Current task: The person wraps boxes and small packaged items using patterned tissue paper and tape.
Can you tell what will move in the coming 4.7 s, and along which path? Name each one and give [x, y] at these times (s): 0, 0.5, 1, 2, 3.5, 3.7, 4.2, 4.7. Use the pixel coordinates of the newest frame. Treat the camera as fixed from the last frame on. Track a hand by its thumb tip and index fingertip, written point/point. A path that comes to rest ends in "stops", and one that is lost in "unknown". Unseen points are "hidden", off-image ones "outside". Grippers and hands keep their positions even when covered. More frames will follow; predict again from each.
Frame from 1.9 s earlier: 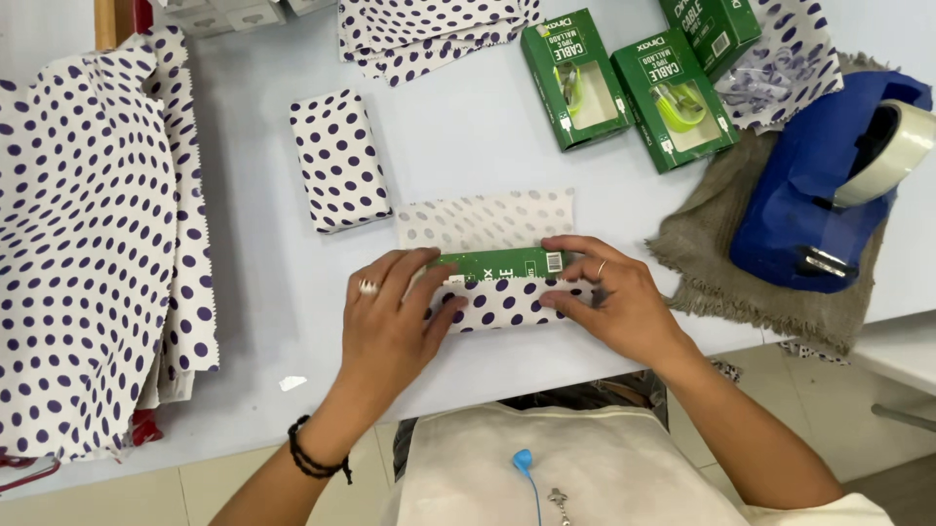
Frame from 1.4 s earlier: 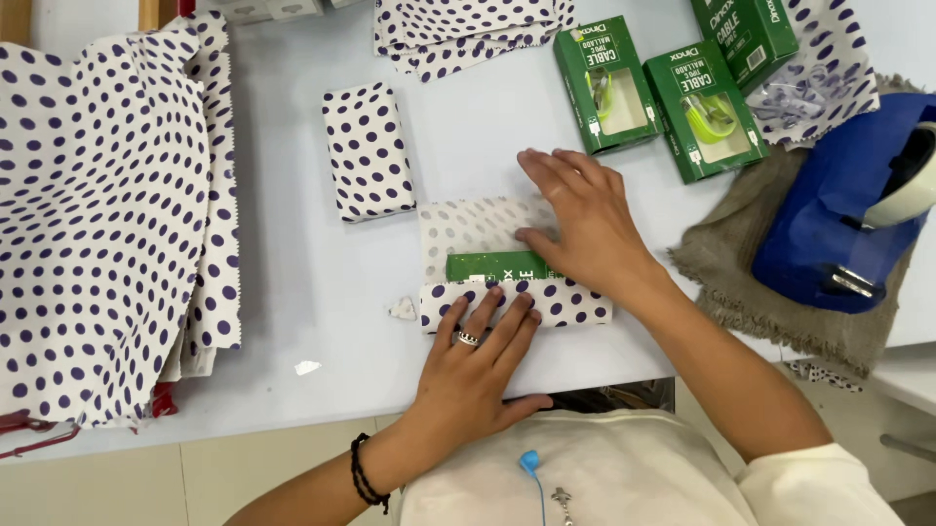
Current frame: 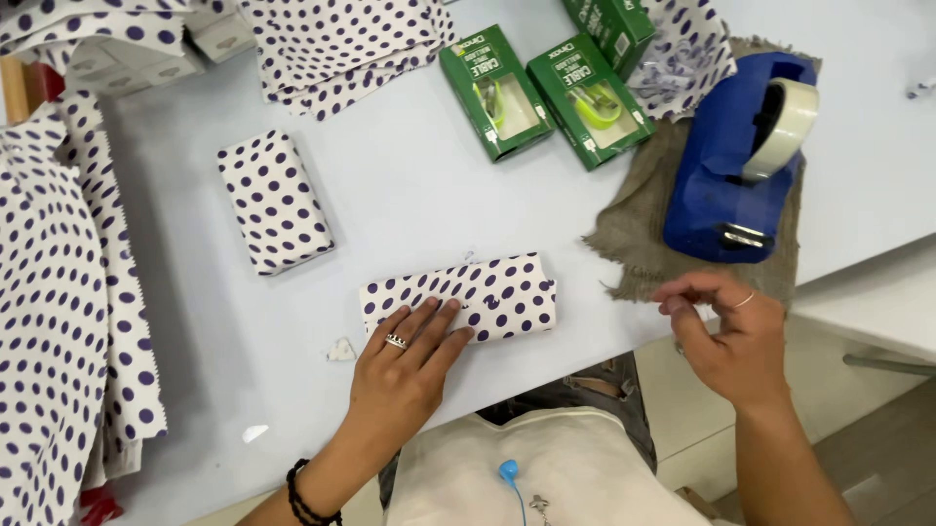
green cable box: hidden hidden [461, 305] [474, 305] [471, 325] [473, 327] hidden hidden
polka-dot tissue paper sheet: [461, 302] [474, 304] [459, 301] [466, 333] [467, 344] [469, 348] [472, 307] [475, 304]
left hand: [431, 338]/[465, 331] [471, 336]/[485, 317] [549, 310]/[545, 299] [464, 351]/[460, 293] [462, 350]/[454, 313] [464, 351]/[455, 315] [445, 342]/[448, 314] [439, 316]/[438, 311]
right hand: [682, 299]/[664, 295] [570, 309]/[573, 283] [578, 300]/[577, 263] [539, 365]/[538, 328] [497, 362]/[490, 320] [539, 395]/[527, 369] [526, 317]/[548, 315] [522, 311]/[535, 282]

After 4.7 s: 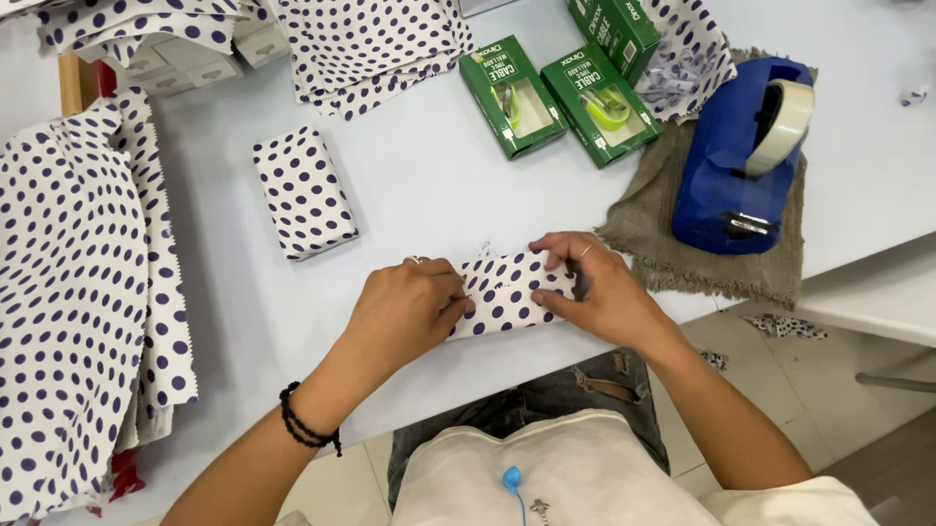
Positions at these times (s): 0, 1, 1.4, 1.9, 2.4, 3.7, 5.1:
piece of clear tape: hidden hidden hidden [752, 187] [761, 201] [715, 234] [511, 284]
left hand: [459, 304]/[458, 300] [526, 372]/[497, 312] [514, 390]/[501, 312] [501, 394]/[498, 321] [503, 391]/[500, 319] [506, 384]/[499, 315] [458, 317]/[466, 326]
right hand: [539, 301]/[551, 273] [532, 298]/[510, 290] [774, 211]/[761, 204] [760, 199]/[755, 215] [768, 235]/[772, 250] [709, 236]/[693, 259] [530, 271]/[527, 252]

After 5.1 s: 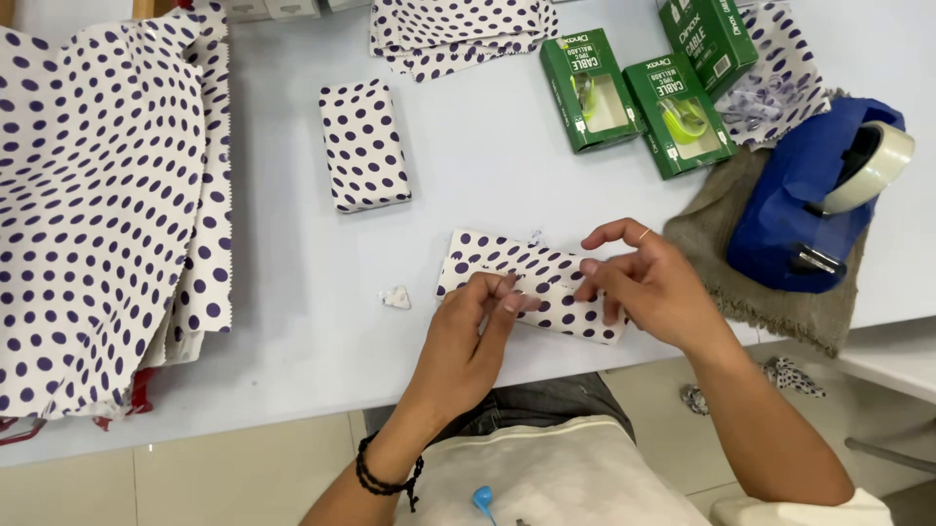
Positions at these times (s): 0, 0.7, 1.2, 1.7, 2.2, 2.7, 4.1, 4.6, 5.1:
polka-dot tissue paper sheet: [532, 285] [518, 277] [518, 275] [534, 283] [533, 282] [530, 279] [568, 363] [562, 358] [570, 359]
piece of clear tape: [563, 278] [517, 303] [541, 300] [543, 270] [522, 276] [519, 270] hidden hidden hidden
left hand: [515, 298]/[519, 310] [527, 312]/[521, 317] [556, 342]/[540, 314] [567, 352]/[548, 296] [570, 353]/[549, 296] [574, 351]/[552, 287] [565, 372]/[489, 408] [525, 367]/[501, 371] [553, 384]/[498, 447]
right hand: [586, 267]/[585, 248] [537, 306]/[529, 309] [555, 302]/[562, 299] [559, 268]/[561, 280] [534, 268]/[528, 273] [524, 266]/[506, 241] [626, 373]/[669, 342] [618, 357]/[627, 355] [626, 359]/[677, 402]

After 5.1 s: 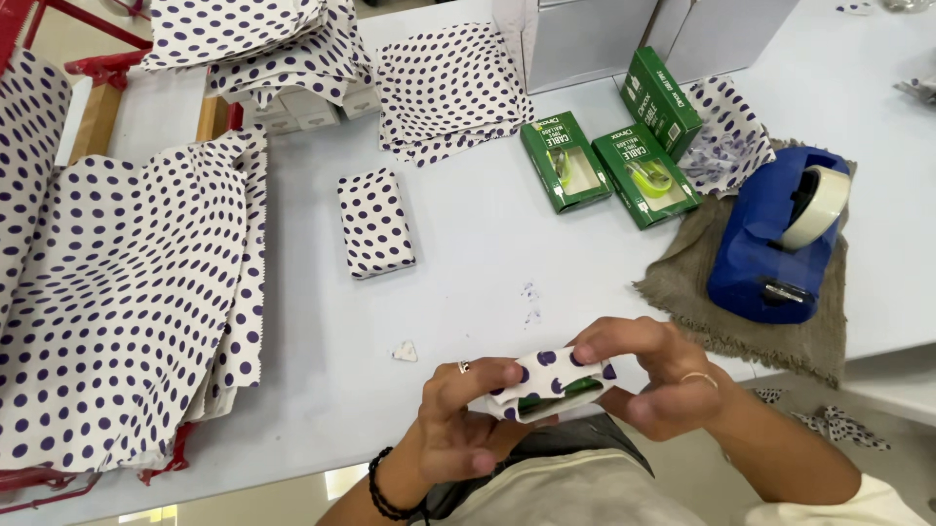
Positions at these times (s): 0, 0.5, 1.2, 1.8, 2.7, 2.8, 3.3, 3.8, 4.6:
polka-dot tissue paper sheet: [550, 381] [542, 377] [549, 341] [544, 334] [528, 307] [527, 301] [518, 304] [519, 291] [533, 330]
left hand: [543, 411]/[487, 458] [536, 405]/[540, 410] [517, 377]/[523, 342] [548, 401]/[536, 379] [508, 376]/[516, 351] [500, 378]/[516, 362] [530, 383]/[512, 371] [493, 377]/[503, 324] [484, 408]/[527, 380]
right hand: [602, 380]/[639, 408] [586, 388]/[581, 382] [574, 395]/[587, 378] [618, 385]/[624, 435] [589, 367]/[588, 364] [582, 373]/[578, 375] [569, 429]/[559, 386] [525, 378]/[538, 341] [590, 402]/[555, 373]

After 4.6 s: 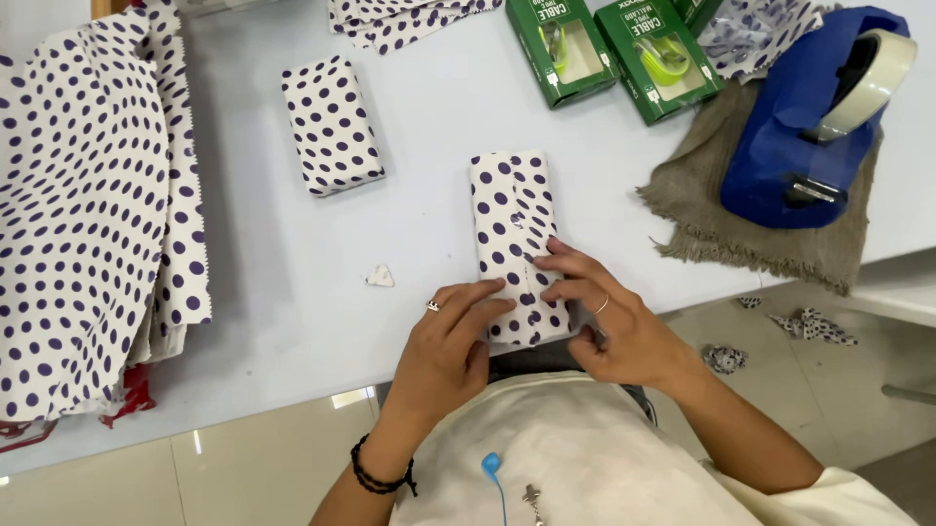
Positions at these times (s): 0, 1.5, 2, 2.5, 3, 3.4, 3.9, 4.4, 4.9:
green cable box: hidden [534, 173] [529, 160] [536, 184] [515, 129] [519, 160] [524, 207] [530, 266] [539, 278]
polka-dot tissue paper sheet: [519, 248] [535, 175] [529, 163] [537, 168] [517, 150] [477, 113] [445, 134] [529, 250] [540, 257]
left hand: [467, 335]/[513, 304] [490, 202]/[454, 166] [489, 193]/[486, 172] [493, 185]/[493, 183] [492, 169]/[471, 113] [412, 108]/[372, 74] [412, 168]/[325, 141] [445, 272]/[427, 289] [473, 278]/[469, 289]
right hand: [582, 325]/[544, 296] [571, 202]/[618, 154] [569, 176]/[580, 154] [570, 181]/[583, 171] [574, 183]/[610, 99] [543, 182]/[559, 95] [573, 214]/[539, 207] [598, 278]/[622, 257] [603, 266]/[613, 261]

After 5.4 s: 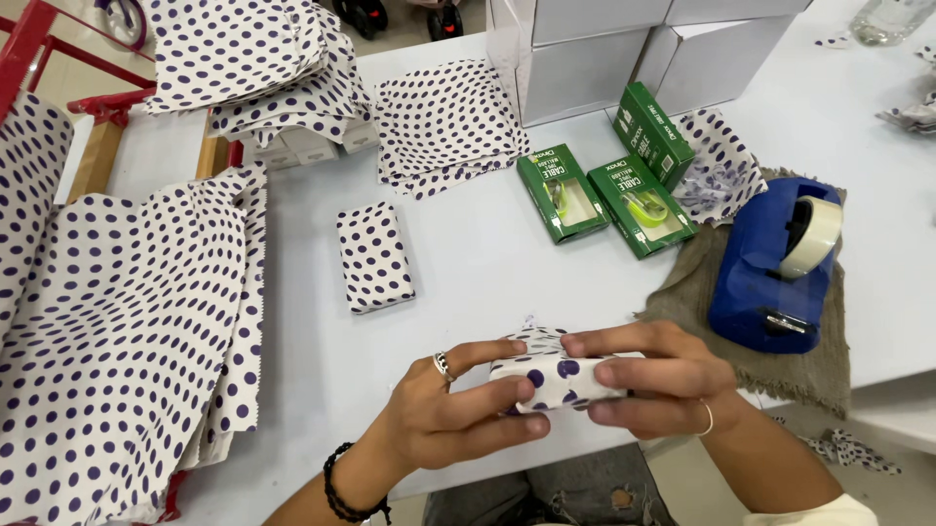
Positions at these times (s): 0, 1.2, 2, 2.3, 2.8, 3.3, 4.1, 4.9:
polka-dot tissue paper sheet: [560, 373] [601, 360] [633, 367] [628, 363] [627, 365] [632, 359] [607, 347] [604, 346]
piece of clear tape: hidden hidden hidden [788, 343] [754, 336] [736, 326] [653, 346] [624, 347]
left hand: [529, 398]/[542, 417] [533, 373]/[572, 381] [573, 373]/[607, 382] [571, 365]/[593, 372] [579, 372]/[593, 370] [580, 366]/[611, 364] [556, 347]/[622, 364] [552, 345]/[612, 367]
right hand: [603, 399]/[595, 403] [735, 372]/[750, 340] [796, 337]/[777, 329] [787, 355]/[762, 370] [742, 337]/[714, 344] [717, 359]/[708, 329] [663, 353]/[654, 353] [627, 360]/[635, 345]

